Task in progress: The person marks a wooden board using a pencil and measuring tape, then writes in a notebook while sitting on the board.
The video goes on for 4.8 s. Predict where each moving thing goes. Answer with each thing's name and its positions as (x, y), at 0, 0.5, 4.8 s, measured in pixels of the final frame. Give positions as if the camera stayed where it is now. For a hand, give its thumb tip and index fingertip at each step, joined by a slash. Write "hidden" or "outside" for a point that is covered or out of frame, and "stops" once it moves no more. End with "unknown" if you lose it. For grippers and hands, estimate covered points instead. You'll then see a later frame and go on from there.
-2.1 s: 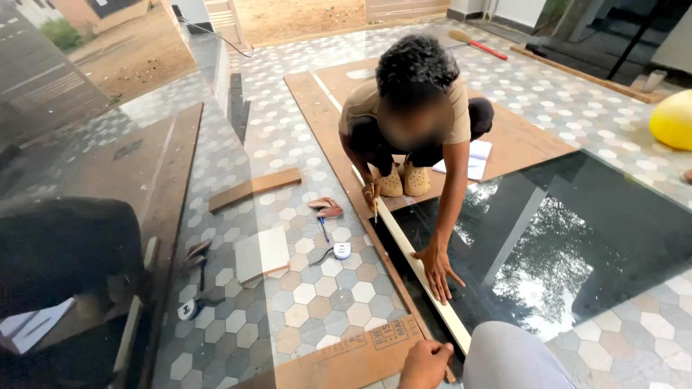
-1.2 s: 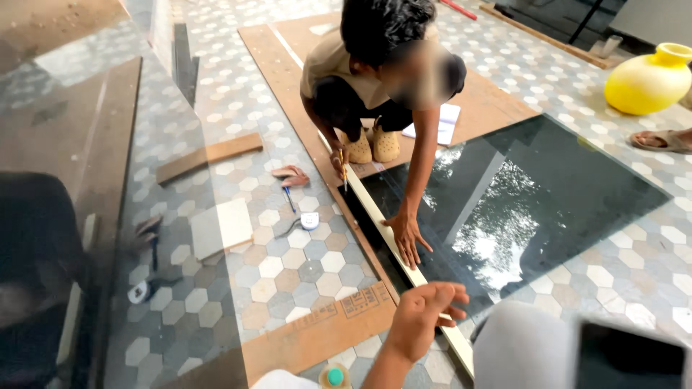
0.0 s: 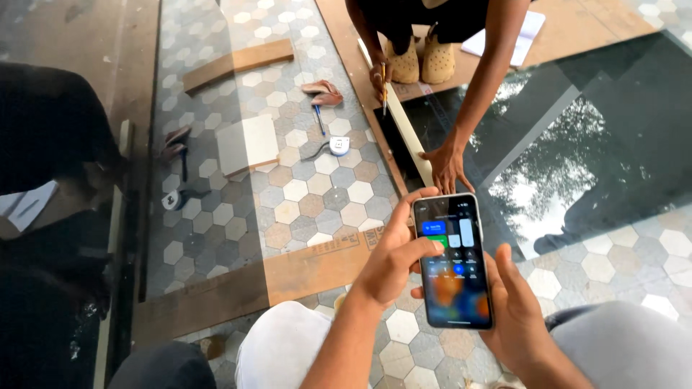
left hand: (435, 249)/(433, 192) (445, 265)/(426, 185) unknown

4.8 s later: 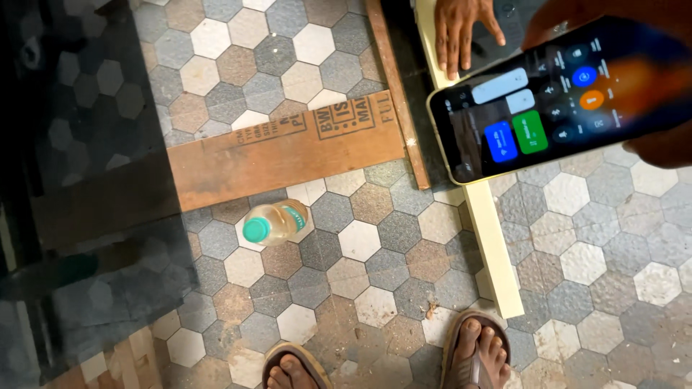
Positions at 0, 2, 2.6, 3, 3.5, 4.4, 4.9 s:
smartphone in a pale case: hidden (562, 123) (591, 83) (614, 52) outside outside outside

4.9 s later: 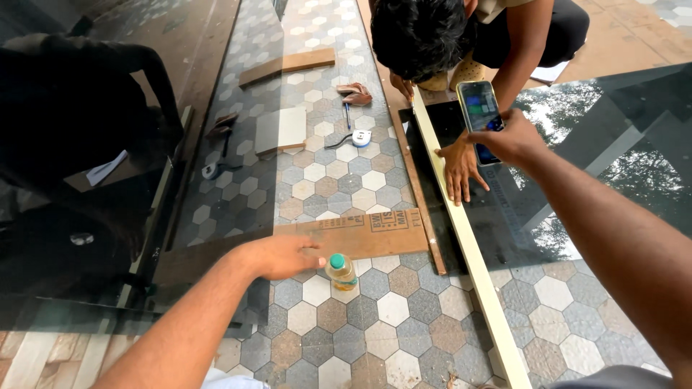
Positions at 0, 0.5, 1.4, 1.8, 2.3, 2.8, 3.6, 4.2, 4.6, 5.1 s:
smartphone in a pale case: (482, 121) (480, 127) (572, 182) (551, 163) (589, 206) (619, 229) (604, 203) (566, 306) (580, 289) (578, 293)
left hand: (323, 264)/(317, 246) (323, 265)/(316, 248) (329, 263)/(324, 244) (332, 262)/(324, 242) (339, 259)/(332, 239) (336, 258)/(327, 235) (335, 262)/(329, 237) stops
right hand: (468, 141)/(504, 123) (474, 159)/(505, 115) (594, 210)/(554, 159) (596, 197)/(555, 136) (644, 234)/(585, 166) (649, 267)/(609, 199) (621, 254)/(591, 186) (636, 340)/(555, 278) (646, 326)/(580, 262) (641, 330)/(574, 271)

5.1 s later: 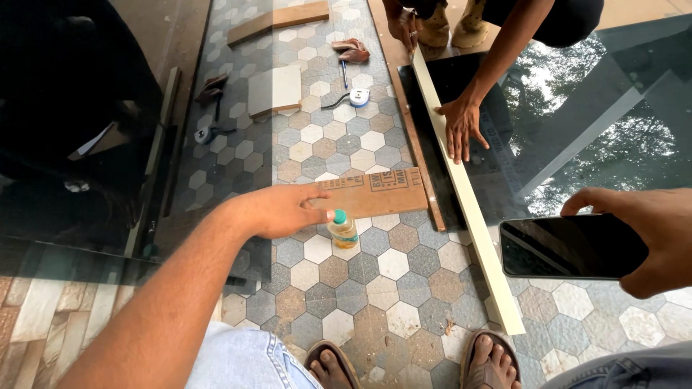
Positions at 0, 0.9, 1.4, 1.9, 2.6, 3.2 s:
smartphone in a pale case: (575, 246) (576, 245) (624, 199) (661, 192) outside (679, 185)
left hand: (331, 218)/(324, 195) (332, 219)/(326, 194) (330, 212)/(323, 190) (279, 140)/(272, 136) (244, 155)/(236, 158) (244, 163)/(236, 163)
right hand: (635, 279)/(573, 225) (636, 280)/(577, 220) (676, 238)/(643, 171) unknown

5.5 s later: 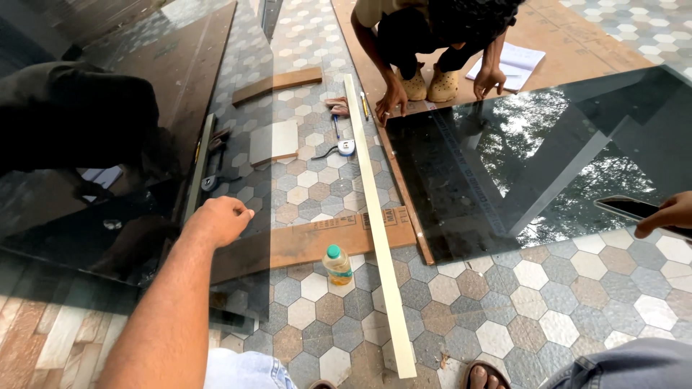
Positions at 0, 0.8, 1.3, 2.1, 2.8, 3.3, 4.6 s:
right hand: (635, 235)/(657, 229) (637, 235)/(660, 231) (634, 239)/(657, 233) (629, 244)/(645, 239) (629, 241)/(643, 234) (629, 240)/(642, 233) (632, 237)/(652, 229)

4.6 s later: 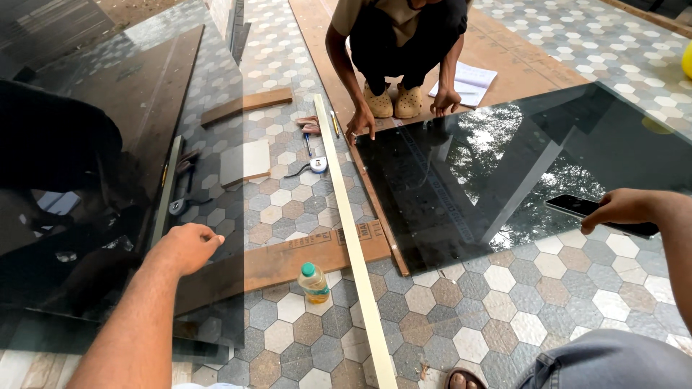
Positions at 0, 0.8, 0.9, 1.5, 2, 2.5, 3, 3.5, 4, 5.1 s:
smartphone in a pale case: (600, 215) (602, 210) (603, 212) (599, 212) (595, 212) (596, 218) (592, 218) (592, 218) (595, 222) (585, 207)
dark tinted glass sheet: (524, 173) (524, 173) (524, 173) (524, 173) (487, 172) (492, 173) (491, 175) (488, 176) (490, 179) (490, 173)
left hand: (220, 239)/(211, 236) (231, 233)/(222, 231) (275, 218)/(264, 217) (401, 269)/(405, 275) (410, 273)/(413, 277) (409, 275)/(415, 279) (408, 275)/(413, 277) (409, 274)/(413, 276) (405, 274)/(412, 278) (472, 302)/(474, 299)

